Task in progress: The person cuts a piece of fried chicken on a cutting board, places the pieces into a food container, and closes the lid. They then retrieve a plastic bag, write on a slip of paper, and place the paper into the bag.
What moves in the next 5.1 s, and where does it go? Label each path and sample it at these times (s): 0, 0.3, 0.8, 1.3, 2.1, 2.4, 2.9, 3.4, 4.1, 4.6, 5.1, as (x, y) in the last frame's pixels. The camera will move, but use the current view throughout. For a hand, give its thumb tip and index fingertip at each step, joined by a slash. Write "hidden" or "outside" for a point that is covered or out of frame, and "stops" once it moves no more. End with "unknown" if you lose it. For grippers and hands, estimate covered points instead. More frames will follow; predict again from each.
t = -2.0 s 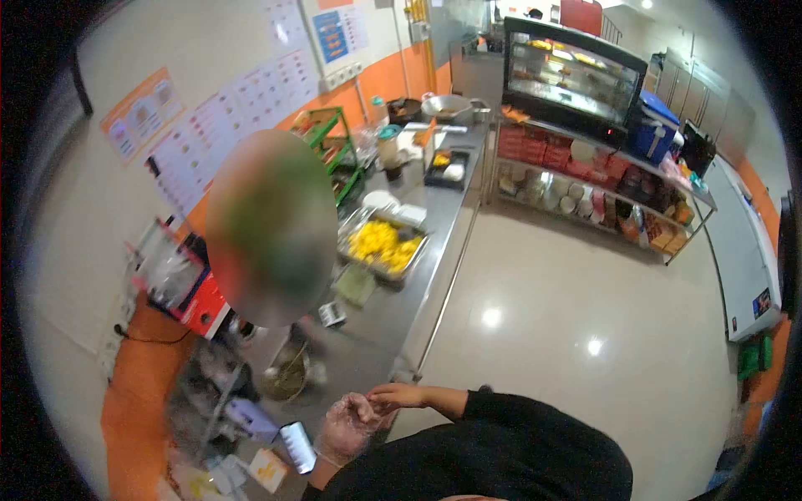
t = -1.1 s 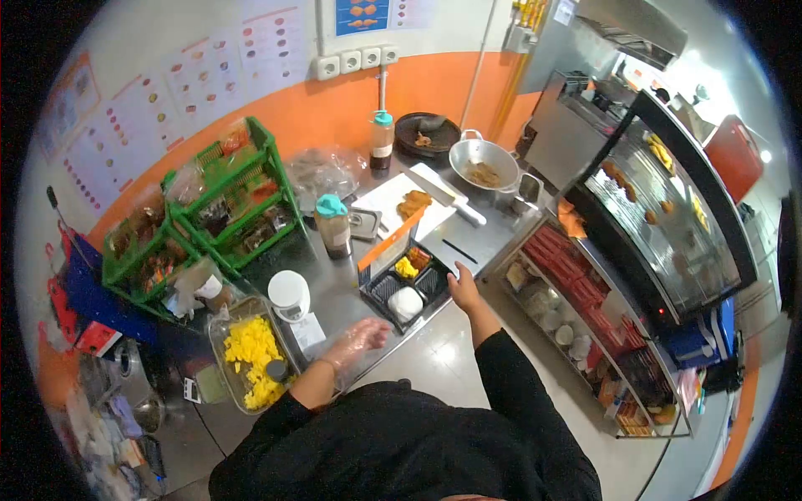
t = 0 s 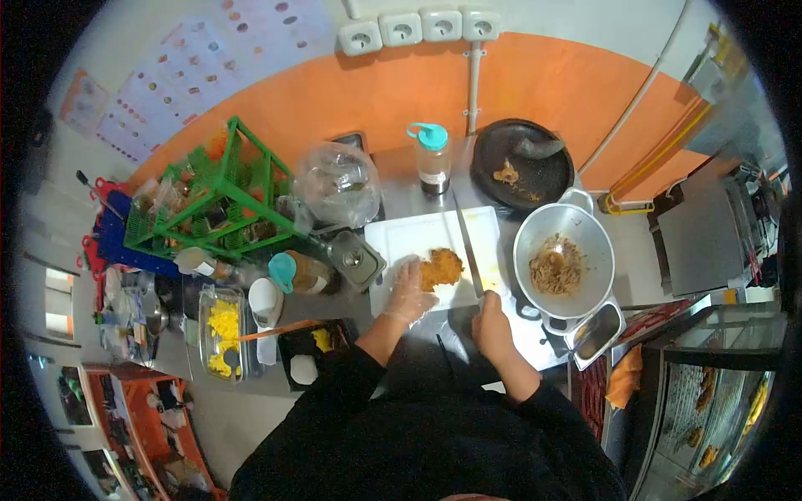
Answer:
large knife with white handle: (471, 261) (442, 282) (441, 279) (453, 275) (453, 272) (452, 276) (449, 274) (458, 275) (458, 275) (431, 285) (428, 290)
left hand: (432, 296)/(417, 259) (436, 229)/(438, 211) (447, 226)/(454, 213) (460, 218)/(463, 212) (454, 220)/(460, 209) (455, 220)/(465, 206) (454, 215)/(459, 204) (467, 212)/(471, 204) (461, 210)/(467, 200) (435, 225)/(441, 214) (426, 218)/(431, 204)
right hand: (476, 314)/(486, 296) (455, 314)/(462, 306) (451, 313)/(457, 308) (462, 313)/(467, 306) (463, 305)/(468, 299) (462, 307)/(466, 302) (463, 303)/(468, 299) (469, 304)/(474, 301) (467, 304)/(474, 297) (443, 314)/(448, 308) (445, 325)/(445, 315)

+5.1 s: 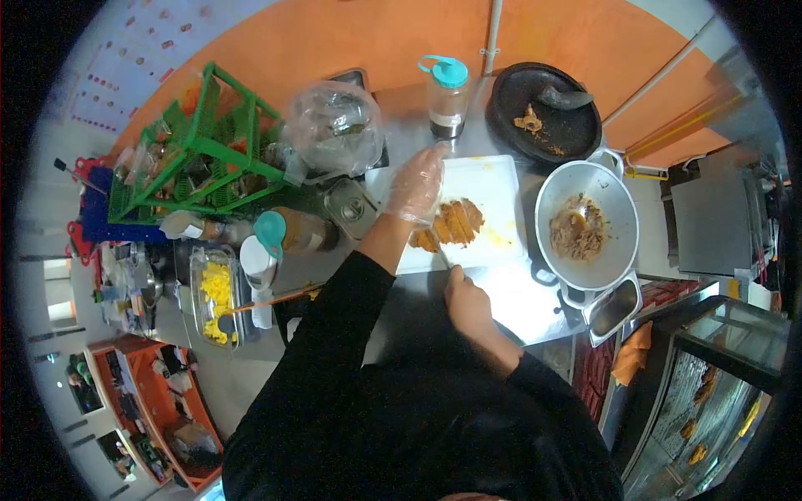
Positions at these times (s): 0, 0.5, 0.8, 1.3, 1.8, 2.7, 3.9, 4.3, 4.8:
large knife with white handle: (439, 248) (430, 249) (436, 246) (498, 217) (497, 220) stops
fried chicken cutlet: (450, 224) (450, 224) (450, 224) (454, 223) (446, 222) (329, 334) (334, 326) stops
left hand: (439, 167)/(445, 150) (431, 177)/(438, 161) (417, 176)/(417, 155) (459, 247)/(441, 208) (439, 235)/(413, 210) (346, 338)/(323, 315) (331, 341)/(320, 324) (336, 339)/(326, 323) (341, 346)/(334, 322)
right hand: (456, 289)/(457, 278) (447, 285)/(450, 278) (450, 278)/(456, 273) (500, 262)/(509, 243) (488, 279)/(501, 251) (463, 319)/(465, 303) (355, 334)/(358, 323) (341, 332)/(342, 326) (374, 329)/(384, 327)

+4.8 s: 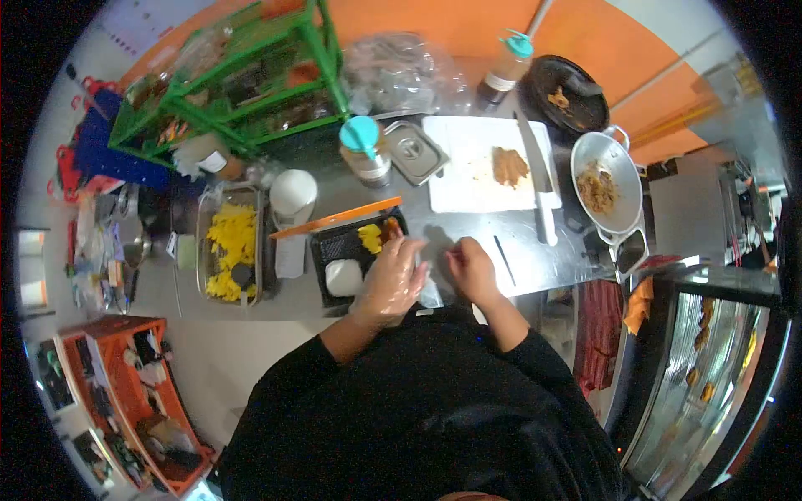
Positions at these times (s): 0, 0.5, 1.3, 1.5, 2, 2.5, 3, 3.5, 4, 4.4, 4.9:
left hand: (423, 268)/(419, 238) (527, 163)/(500, 140) (458, 241)/(441, 215) (384, 263)/(356, 247) (381, 267)/(365, 248) (373, 274)/(362, 252) (373, 274)/(364, 260) (376, 275)/(364, 256) (375, 290)/(375, 249) (386, 280)/(372, 248) (383, 294)/(373, 276)
right hand: (447, 256)/(457, 253) (559, 279)/(559, 280) (536, 256)/(536, 258) (508, 260)/(510, 261) (467, 277)/(470, 274) (454, 282)/(456, 278) (452, 283)/(454, 281) (450, 284)/(452, 280) (451, 283)/(453, 280) (453, 282)/(455, 279) (447, 274)/(451, 269)

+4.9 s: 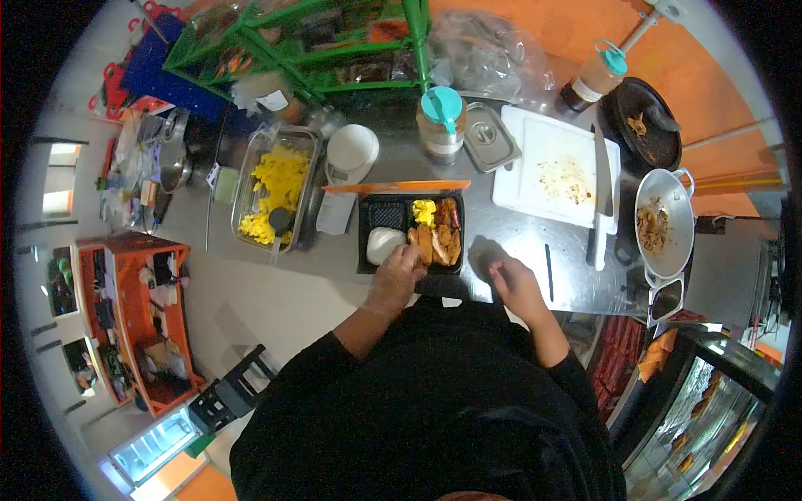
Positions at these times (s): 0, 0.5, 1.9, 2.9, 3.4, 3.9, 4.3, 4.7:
left hand: (423, 275)/(418, 253) (391, 215)/(396, 197) (384, 216)/(386, 197) (396, 196)/(390, 192) (399, 189)/(390, 188) (400, 190)/(390, 189) (403, 193)/(390, 188) (401, 197)/(394, 190)
right hand: (494, 271)/(498, 267) (441, 217)/(460, 205) (408, 195)/(401, 184) (428, 196)/(421, 186) (460, 206)/(459, 197) (432, 191)/(429, 185) (429, 198)/(422, 190) (412, 191)/(406, 182)

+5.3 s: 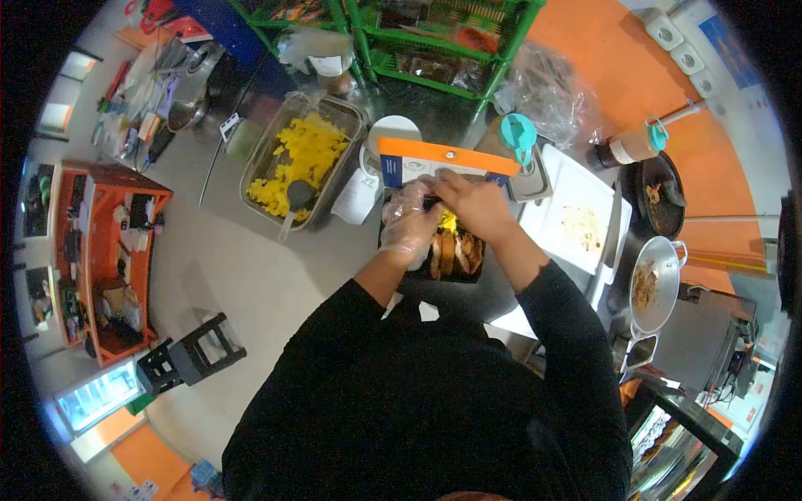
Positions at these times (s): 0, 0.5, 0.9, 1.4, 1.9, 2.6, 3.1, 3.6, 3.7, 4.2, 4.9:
left hand: (436, 203)/(430, 189) (434, 204)/(432, 197) (425, 201)/(426, 195) (415, 200)/(421, 193) (382, 228)/(379, 208) (429, 262)/(435, 226) (595, 305)/(609, 291) (633, 306)/(632, 285) (634, 308)/(635, 285) (648, 290)/(644, 268) (561, 294)/(545, 254)
right hand: (450, 201)/(437, 189) (478, 225)/(498, 224) (495, 220)/(493, 210) (485, 218)/(480, 206) (512, 219)/(494, 206) (549, 317)/(548, 310) (459, 427)/(450, 427) (581, 447)/(578, 450) (612, 479)/(610, 487) (636, 484)/(627, 494) (677, 431)/(671, 442)

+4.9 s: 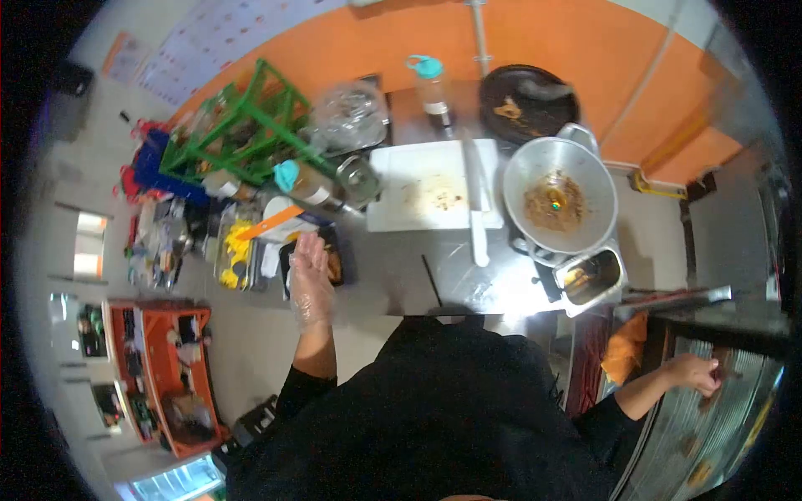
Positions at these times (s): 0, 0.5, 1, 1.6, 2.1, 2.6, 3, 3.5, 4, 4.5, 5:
clear plastic bag with yellow contents: hidden hidden hidden hidden hidden hidden (152, 222) (152, 222) (153, 223) (145, 228) (126, 237)
left hand: (292, 254)/(304, 235) (255, 327)/(261, 311) (243, 429)/(244, 416) (216, 422)/(218, 417) (185, 366)/(186, 363) (159, 288)/(161, 280) (152, 301)/(160, 294) (175, 340)/(183, 341) (157, 325)/(163, 323) (146, 302)/(149, 300) (132, 241)/(133, 239)
right hand: (716, 356)/(718, 374) (618, 263)/(649, 271) (264, 370)/(247, 353) (194, 319)/(193, 317) (195, 323)/(190, 318) (167, 305)/(168, 303) (189, 274)/(190, 274) (154, 266)/(152, 257) (150, 235)/(150, 232) (144, 231)/(144, 228) (129, 244)/(127, 240)

